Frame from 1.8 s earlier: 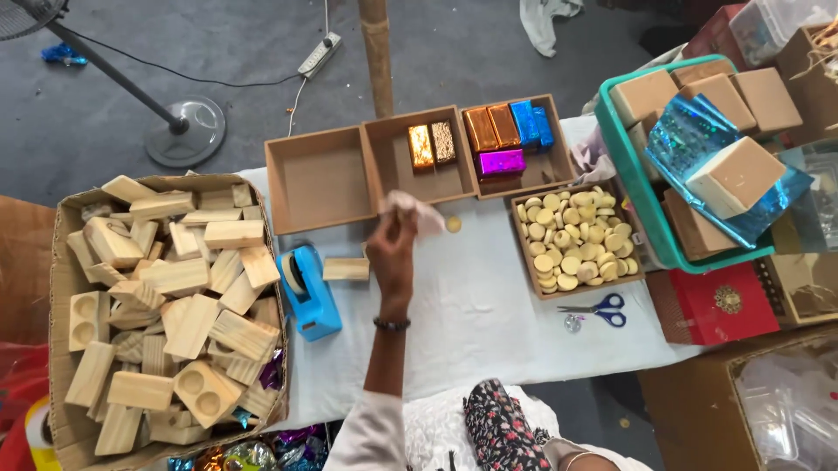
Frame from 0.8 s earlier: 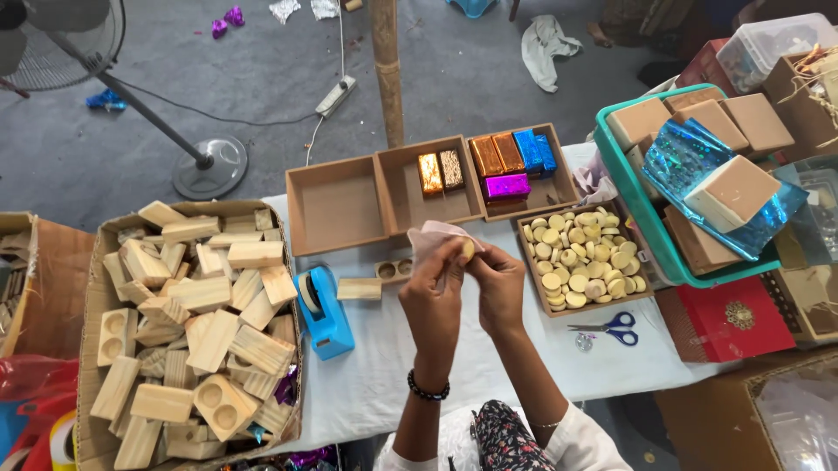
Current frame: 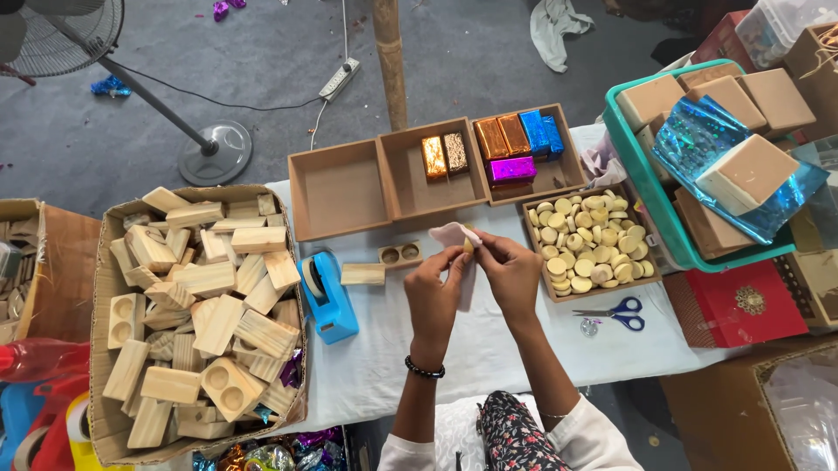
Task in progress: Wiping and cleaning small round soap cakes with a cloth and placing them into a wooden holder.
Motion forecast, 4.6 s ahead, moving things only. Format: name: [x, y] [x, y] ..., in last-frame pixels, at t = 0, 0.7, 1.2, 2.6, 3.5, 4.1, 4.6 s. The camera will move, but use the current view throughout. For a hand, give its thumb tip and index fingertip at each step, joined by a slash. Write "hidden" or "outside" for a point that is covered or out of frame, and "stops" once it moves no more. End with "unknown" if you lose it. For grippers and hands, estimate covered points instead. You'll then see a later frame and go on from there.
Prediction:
pale pink wiping cloth: [456, 249] [468, 289] [478, 276] [557, 321] [491, 293] [463, 293] [469, 290]
small round yellow disc: [467, 246] [458, 263] stops
small round yellow disc: [467, 229] [467, 229] [467, 229] hidden [477, 299] [469, 294] [462, 290]
left hand: [466, 253]/[460, 242] [452, 266]/[448, 251] [456, 270]/[451, 262] [451, 267]/[450, 264] [486, 296]/[494, 295] [459, 305]/[467, 295] [465, 295]/[462, 284]
right hand: [475, 243]/[475, 228] [477, 257]/[470, 246] [477, 265]/[474, 255] [557, 321]/[560, 312] [500, 298]/[498, 286] [478, 300]/[474, 282] [472, 291]/[470, 286]

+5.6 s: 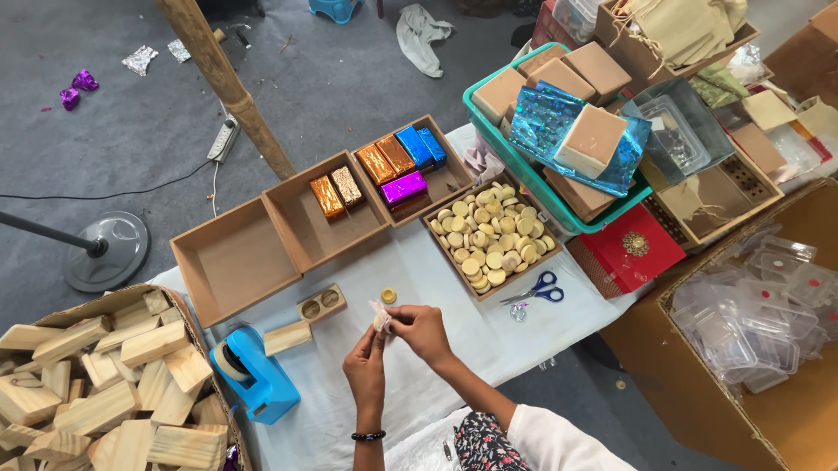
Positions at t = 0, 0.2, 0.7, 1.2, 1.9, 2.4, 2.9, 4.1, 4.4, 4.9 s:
pale pink wiping cloth: [381, 317] [381, 318] [398, 343] [398, 342] [434, 322] [420, 300] [416, 296] [388, 329] [384, 316] [388, 326]
small round yellow disc: [389, 296] [389, 296] [389, 296] [389, 296] [389, 296] [389, 296] [393, 301] [378, 325] [377, 329] [376, 335]
small round yellow disc: [378, 321] [382, 323] [390, 328] [392, 329] [405, 310] [413, 298] hidden [411, 298] stops
left hand: [381, 332]/[376, 320] [383, 333]/[378, 323] [389, 339]/[383, 328] [391, 338]/[387, 328] [407, 346]/[407, 335] [365, 337]/[362, 330] [397, 306]/[386, 291] [380, 332]/[372, 321] [381, 339]/[381, 329] [371, 340]/[375, 332]
right hand: [389, 322]/[384, 310] [391, 324]/[387, 313] [399, 329]/[396, 327] [400, 329]/[393, 321] [431, 306]/[433, 299] [420, 285]/[421, 281] [420, 285]/[420, 277] [387, 328]/[383, 316] [391, 334]/[381, 321] [395, 333]/[385, 329]

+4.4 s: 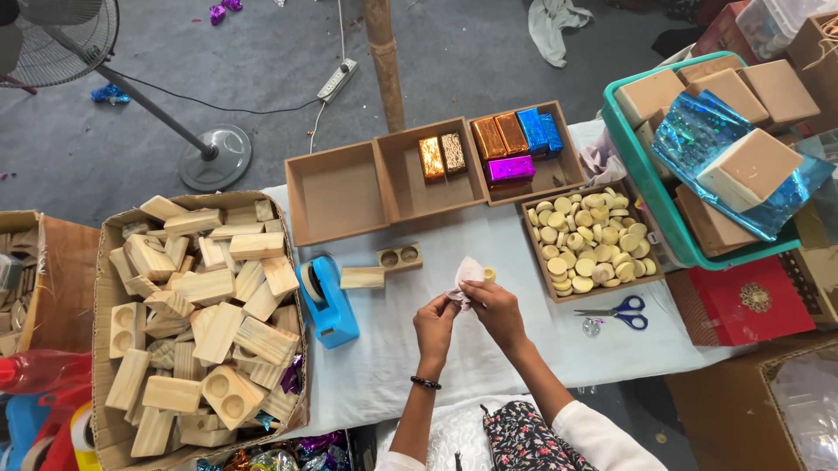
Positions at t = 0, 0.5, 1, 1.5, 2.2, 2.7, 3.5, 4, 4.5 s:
pale pink wiping cloth: [466, 279] [468, 289] [453, 299] [450, 291] [439, 296] [453, 292] [445, 290] [448, 290] [455, 288]
left hand: [457, 299]/[458, 291] [446, 298]/[450, 292] [452, 299]/[454, 290] [456, 297]/[452, 292] [444, 300]/[442, 291] [466, 301]/[458, 298] [450, 301]/[445, 305] stops

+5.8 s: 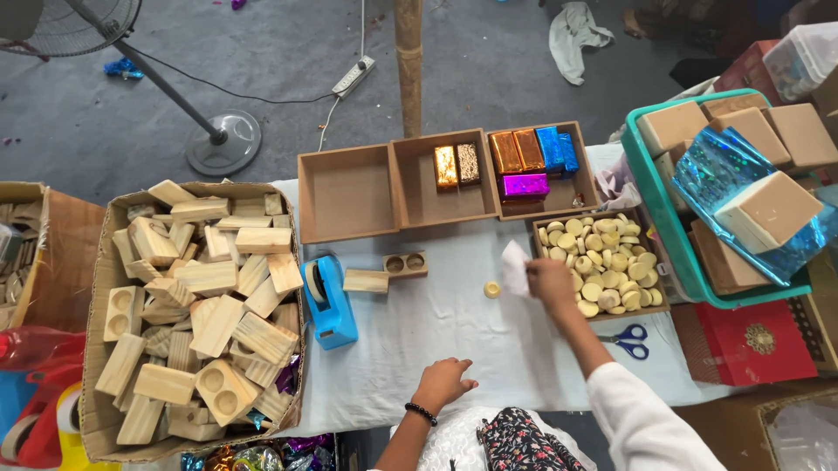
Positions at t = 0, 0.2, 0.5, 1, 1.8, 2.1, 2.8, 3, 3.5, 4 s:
pale pink wiping cloth: [516, 268] [505, 301] [503, 303] [507, 362] [457, 298] [450, 281] [456, 280] [455, 274] [424, 283] [430, 291]
two-hole wooden holder with swivel lid: [388, 272] [388, 272] [388, 272] [392, 264] [430, 311] [430, 306] [428, 302] [425, 299] [415, 313] [423, 319]
left hand: [476, 384]/[469, 363] [471, 378]/[463, 357] [468, 371]/[460, 352] [391, 295]/[378, 264] [448, 334]/[421, 309] [435, 356]/[427, 318] [432, 368]/[430, 336] [430, 363]/[431, 333] [427, 367]/[431, 334] [437, 389]/[436, 338]
right hand: [529, 274]/[526, 270] [516, 300]/[513, 303] [517, 303]/[515, 294] [517, 365]/[514, 363] [473, 296]/[468, 291] [473, 312]/[449, 287] [459, 284]/[459, 281] [459, 278]/[456, 281] [428, 293]/[429, 292] [433, 285]/[439, 283]

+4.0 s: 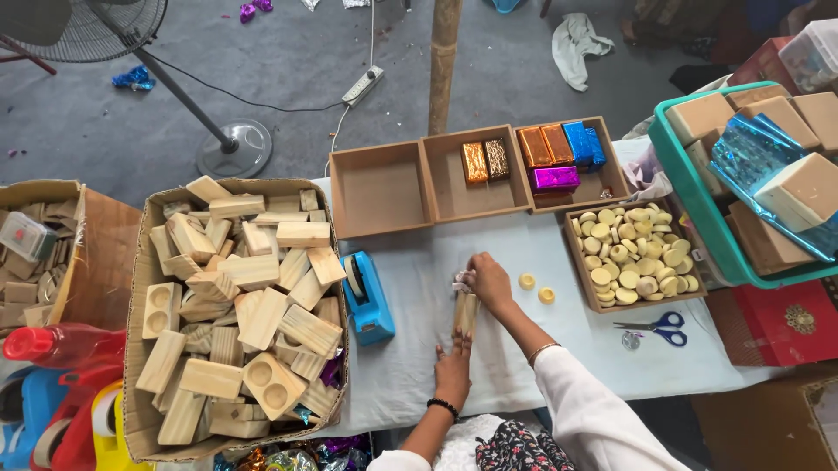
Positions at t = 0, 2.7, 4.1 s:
pale pink wiping cloth: [462, 281] [460, 282] [486, 280]
right hand: [466, 276]/[471, 274] [466, 287]/[464, 287] [488, 277]/[489, 275]

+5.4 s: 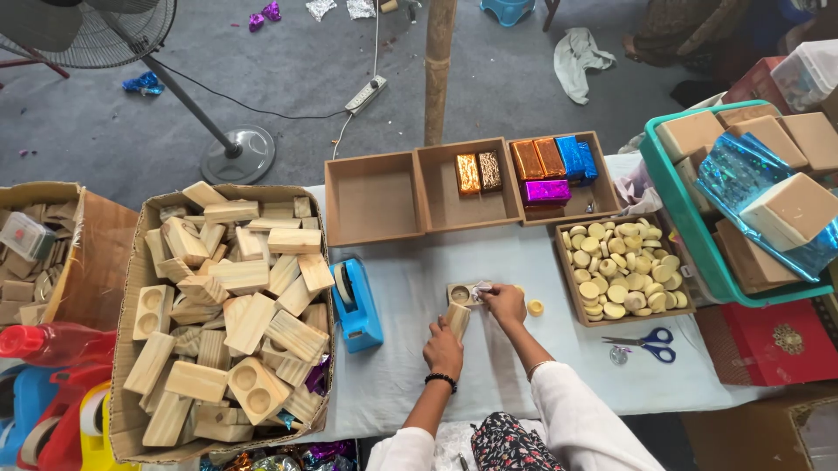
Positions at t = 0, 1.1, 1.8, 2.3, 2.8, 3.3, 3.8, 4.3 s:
pale pink wiping cloth: [479, 292] [457, 294] [457, 293] [447, 312] [447, 320] [447, 314] [438, 316] [442, 326]
right hand: [479, 292]/[484, 291] [461, 291]/[463, 293] [458, 291]/[456, 291] [452, 313]/[452, 309] [452, 330]/[446, 322] [453, 320]/[449, 314] [449, 321]/[442, 314] [452, 328]/[445, 322]

